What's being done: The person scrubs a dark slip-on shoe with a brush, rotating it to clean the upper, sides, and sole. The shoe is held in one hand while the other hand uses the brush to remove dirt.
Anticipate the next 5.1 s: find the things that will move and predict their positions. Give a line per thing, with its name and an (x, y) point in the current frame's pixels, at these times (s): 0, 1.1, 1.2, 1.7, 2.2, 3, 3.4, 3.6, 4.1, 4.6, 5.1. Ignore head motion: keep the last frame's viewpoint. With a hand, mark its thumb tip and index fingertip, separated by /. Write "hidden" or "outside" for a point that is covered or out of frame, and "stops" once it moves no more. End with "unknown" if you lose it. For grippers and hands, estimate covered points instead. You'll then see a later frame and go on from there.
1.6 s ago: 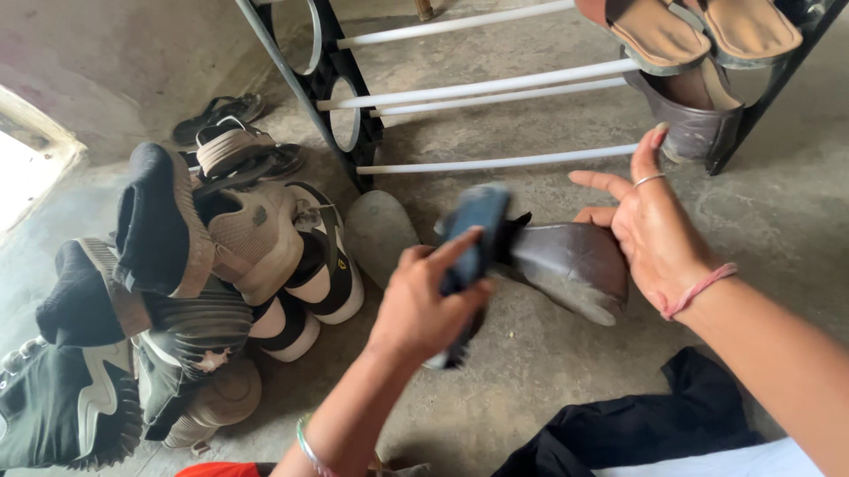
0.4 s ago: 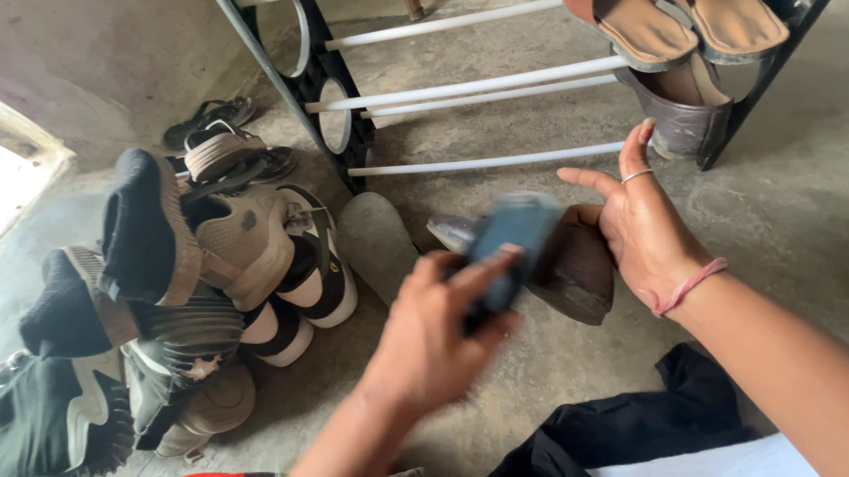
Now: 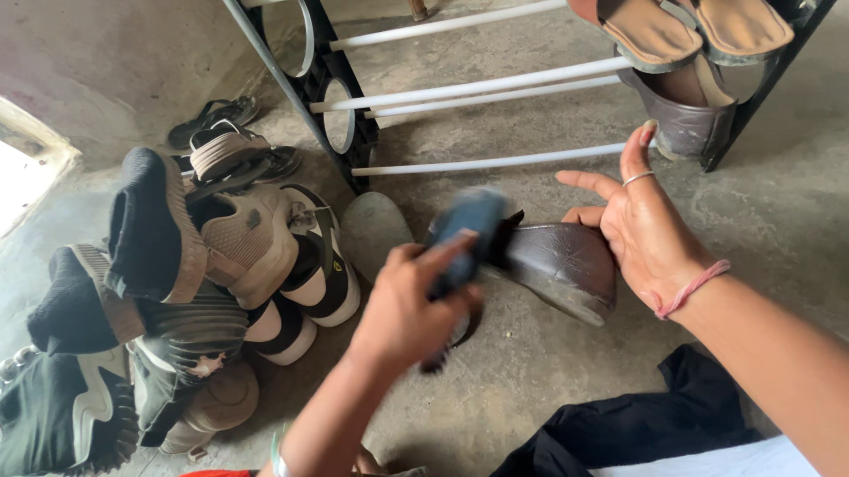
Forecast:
dark blue shoe brush: (458, 269) (501, 286) (534, 299) (535, 295) (449, 257) (446, 248) (445, 190) (436, 178) (494, 240) (454, 254) (477, 276)
dark brown slip-on shoe: (547, 262) (551, 265) (543, 264) (544, 266) (533, 225) (517, 213) (525, 197) (511, 204) (541, 219) (566, 231) (575, 225)
left hand: (482, 298)/(475, 234) (517, 315)/(510, 243) (532, 324)/(526, 252) (534, 328)/(531, 250) (442, 239)/(439, 209) (432, 235)/(432, 212) (476, 229)/(437, 159) (475, 234)/(437, 158) (506, 277)/(498, 177) (488, 280)/(470, 223) (484, 282)/(471, 233)
right hand: (652, 129)/(552, 182) (651, 131)/(551, 188) (652, 132)/(555, 187) (642, 134)/(559, 183) (593, 167)/(552, 136) (513, 230)/(498, 216) (520, 215)/(509, 210) (516, 228)/(493, 209) (517, 242)/(505, 192) (541, 285)/(534, 280) (546, 288)/(524, 285)

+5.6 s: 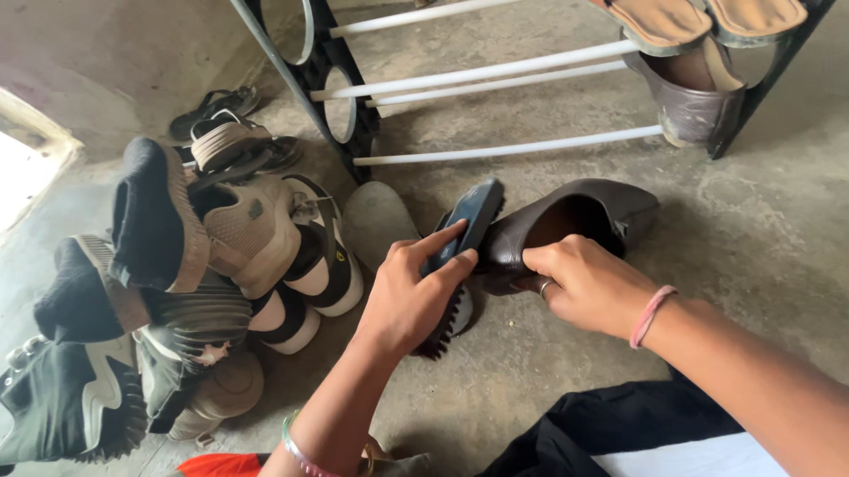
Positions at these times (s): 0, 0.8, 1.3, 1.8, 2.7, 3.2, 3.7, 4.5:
dark blue shoe brush: (454, 265) (471, 273) (462, 260) (492, 241) (460, 246) (415, 236) (477, 243) (474, 246)
dark brown slip-on shoe: (568, 232) (575, 223) (572, 227) (553, 218) (550, 236) (558, 218) (545, 239) (541, 245)
left hand: (477, 266)/(463, 228) (490, 276)/(476, 224) (474, 274)/(456, 230) (511, 278)/(473, 201) (498, 270)/(458, 212) (432, 235)/(411, 201) (504, 270)/(470, 194) (496, 281)/(456, 212)
right hand: (554, 288)/(546, 282) (547, 283)/(530, 278) (540, 275)/(537, 270) (549, 213)/(522, 186) (542, 202)/(527, 187) (565, 164)/(538, 158) (535, 223)/(514, 190) (534, 226)/(502, 195)

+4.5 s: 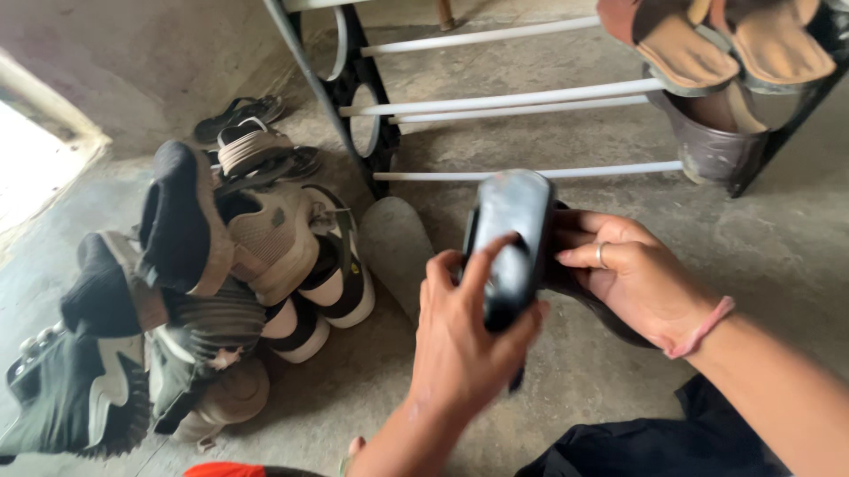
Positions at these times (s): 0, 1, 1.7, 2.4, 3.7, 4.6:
dark blue shoe brush: (509, 272) (465, 306) (467, 313) (469, 314) (459, 310) (461, 305)
dark brown slip-on shoe: (573, 276) (601, 295) (609, 275) (587, 316) (574, 296) (569, 298)
left hand: (530, 308)/(494, 237) (484, 293)/(448, 265) (489, 302)/(450, 268) (500, 327)/(474, 269) (487, 316)/(464, 265) (491, 311)/(467, 259)
right hand: (567, 256)/(536, 223) (602, 328)/(584, 325) (606, 301)/(589, 296) (550, 349)/(567, 244) (583, 335)/(584, 271) (574, 337)/(577, 266)

